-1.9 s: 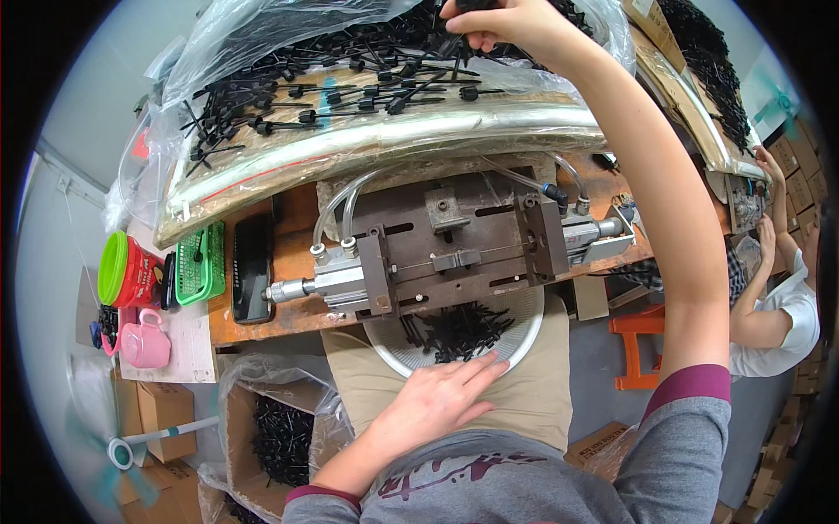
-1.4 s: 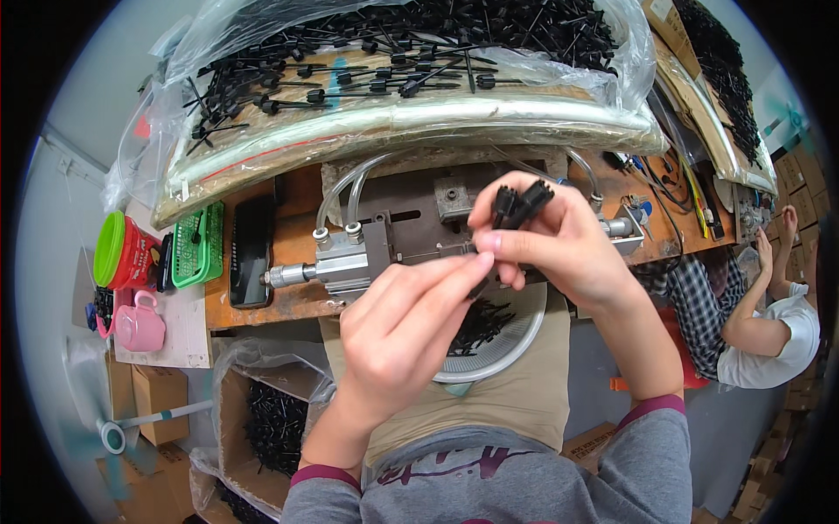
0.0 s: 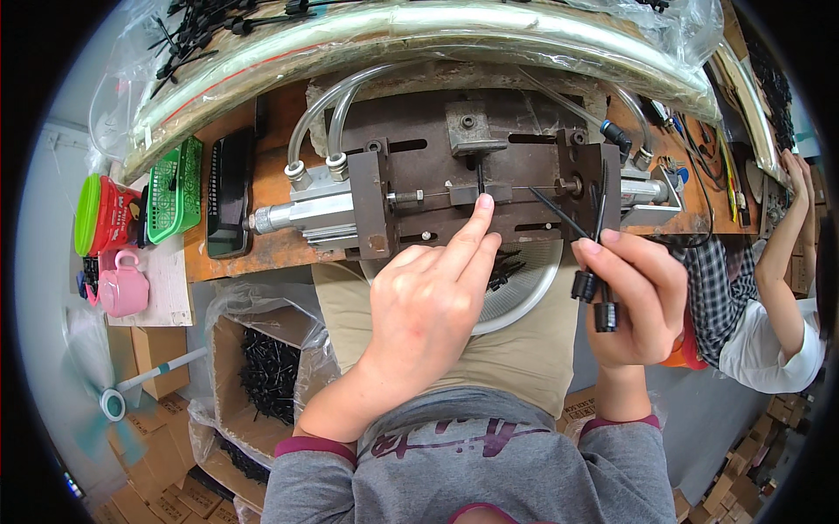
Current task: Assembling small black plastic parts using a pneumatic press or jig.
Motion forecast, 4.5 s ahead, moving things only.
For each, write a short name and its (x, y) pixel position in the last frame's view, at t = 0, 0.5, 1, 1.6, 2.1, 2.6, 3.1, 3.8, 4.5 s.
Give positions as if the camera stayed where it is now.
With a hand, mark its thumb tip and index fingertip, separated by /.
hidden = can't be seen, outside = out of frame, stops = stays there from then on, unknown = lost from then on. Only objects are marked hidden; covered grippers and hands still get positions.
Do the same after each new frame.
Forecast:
bunch of black plastic stems: (593, 262) (585, 271) (586, 272) (587, 239) (614, 234) (545, 227) (480, 181) hidden hidden
black plastic stem with cap: hidden (482, 212) (481, 183) hidden hidden hidden hidden hidden hidden
black plastic stem with cap: hidden hidden hidden (471, 201) (483, 182) hidden hidden hidden hidden
black plastic stem with cap: hidden hidden hidden hidden hidden hidden outside (505, 208) (502, 207)
left hand: (477, 270)/(483, 240) (485, 292)/(493, 262) (485, 273)/(488, 242) (472, 288)/(488, 257) (466, 278)/(483, 246) (482, 256)/(492, 209) outside (483, 306)/(509, 263) (485, 297)/(503, 265)
right hand: (576, 270)/(586, 240) (568, 270)/(564, 234) (569, 257)/(582, 242) (580, 240)/(594, 223) (571, 281)/(612, 226) (539, 269)/(542, 243) (501, 271)/(491, 248) (738, 471)/(777, 420) (733, 497)/(789, 425)

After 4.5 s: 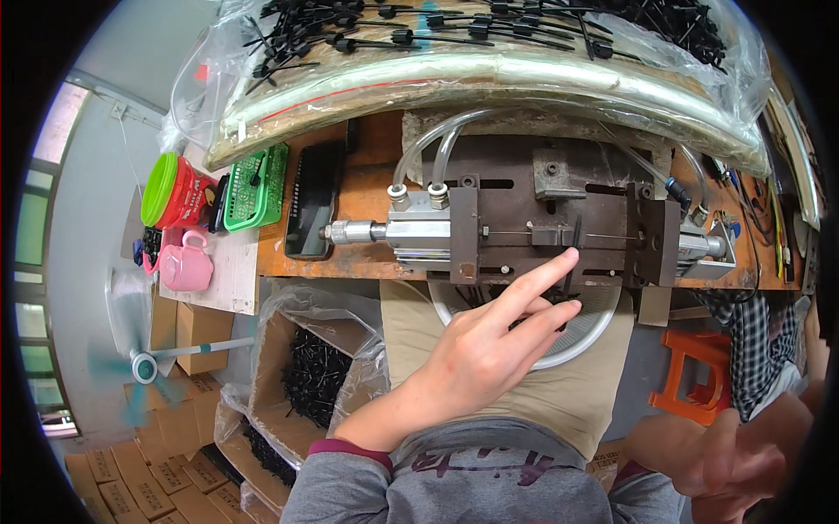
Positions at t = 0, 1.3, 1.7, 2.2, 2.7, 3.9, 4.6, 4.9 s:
black plastic stem with cap: (573, 255) (555, 226) (554, 288) hidden hidden hidden hidden hidden
bunch of black plastic stems: hidden (494, 20) outside outside (664, 236) (627, 317) (700, 324) (683, 324)
black plastic stem with cap: hidden hidden hidden hidden (545, 217) (558, 267) hidden hidden
black plastic stem with cap: hidden hidden hidden hidden hidden (609, 327) (556, 235) (556, 245)
left hand: (546, 335)/(568, 307) (545, 311)/(554, 290) (543, 382)/(554, 344) (545, 277)/(554, 212) (572, 267)/(580, 219) (588, 387)/(597, 323) (547, 315)/(549, 287) (571, 352)/(584, 300)

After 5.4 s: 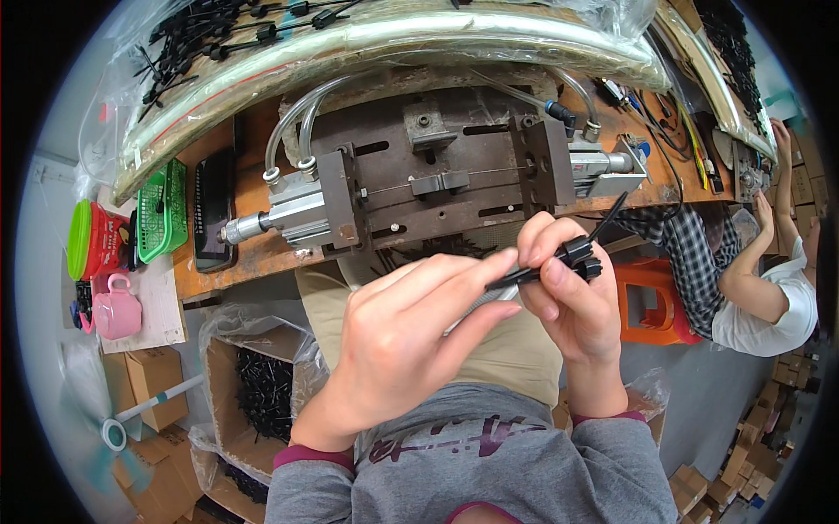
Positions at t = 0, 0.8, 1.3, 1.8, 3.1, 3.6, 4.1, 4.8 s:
bunch of black plastic stems: (564, 262) (522, 272) (556, 258) (578, 268) (570, 259) (563, 256) (587, 232) (419, 177)
black plastic stem with cap: hidden (494, 244) (443, 190) (441, 181) hidden hidden hidden hidden
black plastic stem with cap: hidden hidden hidden hidden (562, 249) (449, 204) (442, 176) hidden
left hand: (496, 307)/(513, 255) (495, 297)/(496, 259) (451, 274)/(459, 243) (454, 254)/(451, 223) (448, 260)/(448, 229) (448, 276)/(451, 245) (454, 262)/(453, 228) (439, 262)/(434, 234)
right hand: (549, 269)/(536, 258) (489, 270)/(491, 231) (515, 239)/(528, 204) (530, 270)/(563, 243) (536, 239)/(536, 206) (527, 235)/(516, 200) (577, 224)/(537, 224) (359, 4)/outside

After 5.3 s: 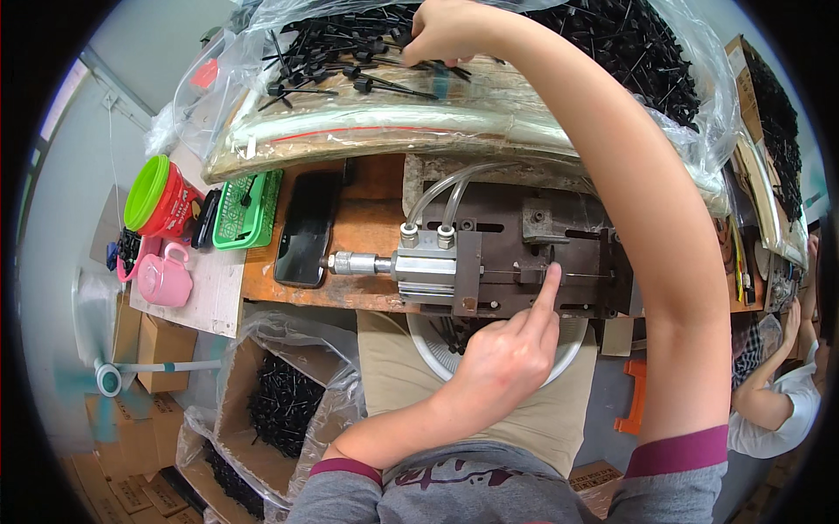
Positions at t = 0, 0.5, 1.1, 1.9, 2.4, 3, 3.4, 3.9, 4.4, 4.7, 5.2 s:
bunch of black plastic stems: (409, 42) (384, 52) (564, 56) (655, 327) (618, 328) (628, 313) (646, 325) (607, 335) (638, 317) (648, 327) (579, 328)
black plastic stem with cap: hidden hidden hidden hidden hidden (545, 312) (538, 267) (538, 292) hidden hidden hidden
black plastic stem with cap: hidden hidden hidden hidden hidden hidden hidden (593, 357) (537, 275) (539, 265) (546, 294)
left hand: (533, 343)/(543, 317) (526, 335)/(531, 313) (530, 347)/(533, 323) (521, 349)/(528, 322) (531, 347)/(543, 309) (531, 365)/(546, 335) (533, 334)/(535, 314) (565, 403)/(590, 356) (522, 342)/(535, 320) (524, 332)/(532, 312) (538, 368)/(549, 328)
right hand: (411, 59)/(429, 45) (420, 84)/(418, 66) (562, 67)/(558, 40) (631, 289)/(643, 278) (614, 304)/(624, 281) (619, 293)/(624, 277) (625, 293)/(653, 281) (585, 319)/(608, 289) (613, 287)/(616, 273) (629, 295)/(635, 276) (596, 302)/(601, 278)

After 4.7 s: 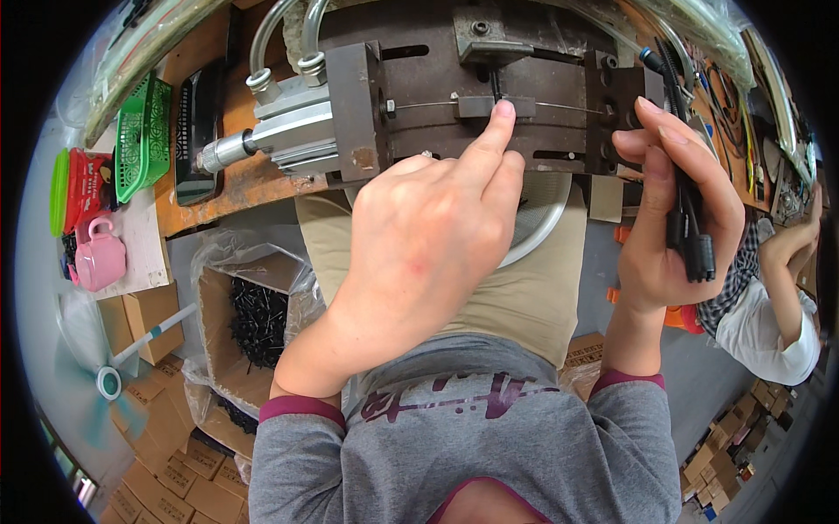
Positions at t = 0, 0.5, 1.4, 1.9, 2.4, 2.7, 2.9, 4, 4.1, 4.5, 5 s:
bunch of black plastic stems: (687, 203) (572, 188) (650, 204) (659, 177) (695, 226) (586, 150) (506, 132) (504, 239) (499, 244) hidden hidden
black plastic stem with cap: (498, 94) (510, 129) hidden hidden hidden hidden hidden hidden hidden hidden hidden
black plastic stem with cap: hidden (533, 188) (500, 117) hidden hidden hidden hidden hidden hidden hidden hidden
black plastic stem with cap: hidden hidden (592, 178) (499, 118) (498, 89) (501, 133) hidden hidden hidden hidden hidden
black plastic stem with cap: hidden hidden hidden hidden hidden hidden hidden (413, 218) (436, 225) (481, 279) (498, 343)
left hand: (487, 194)/(496, 164) (509, 252)/(520, 188) (541, 238)/(559, 167) (480, 205)/(510, 173) (480, 189)/(499, 164) (484, 239)/(502, 210) (475, 295)/(482, 271) (407, 230)/(402, 215) (415, 249)/(412, 234) (456, 324)/(459, 295) (467, 393)/(476, 362)
right hand: (653, 145)/(665, 115) (598, 149)/(606, 108) (606, 165)/(621, 155) (588, 207)/(657, 116) (681, 299)/(718, 171) (555, 200)/(581, 163) (519, 199)/(522, 171) (502, 280)/(502, 252) (502, 275)/(502, 240) (513, 241)/(494, 236) (584, 232)/(564, 229)

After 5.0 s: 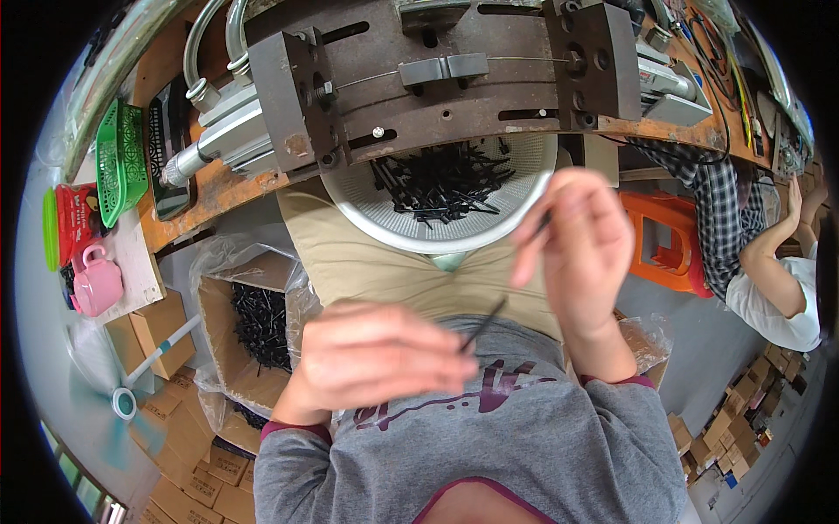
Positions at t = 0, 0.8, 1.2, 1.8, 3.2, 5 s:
black plastic stem with cap: (482, 326) (499, 292) (499, 292) (495, 289) (437, 43) hidden
left hand: (454, 381)/(459, 349) (467, 375)/(470, 342) (468, 375)/(471, 339) (462, 374)/(467, 338) (522, 201)/(527, 94) unknown
right hand: (564, 195)/(542, 194) (555, 219)/(521, 217) (548, 225)/(517, 218) (534, 241)/(510, 229) unknown

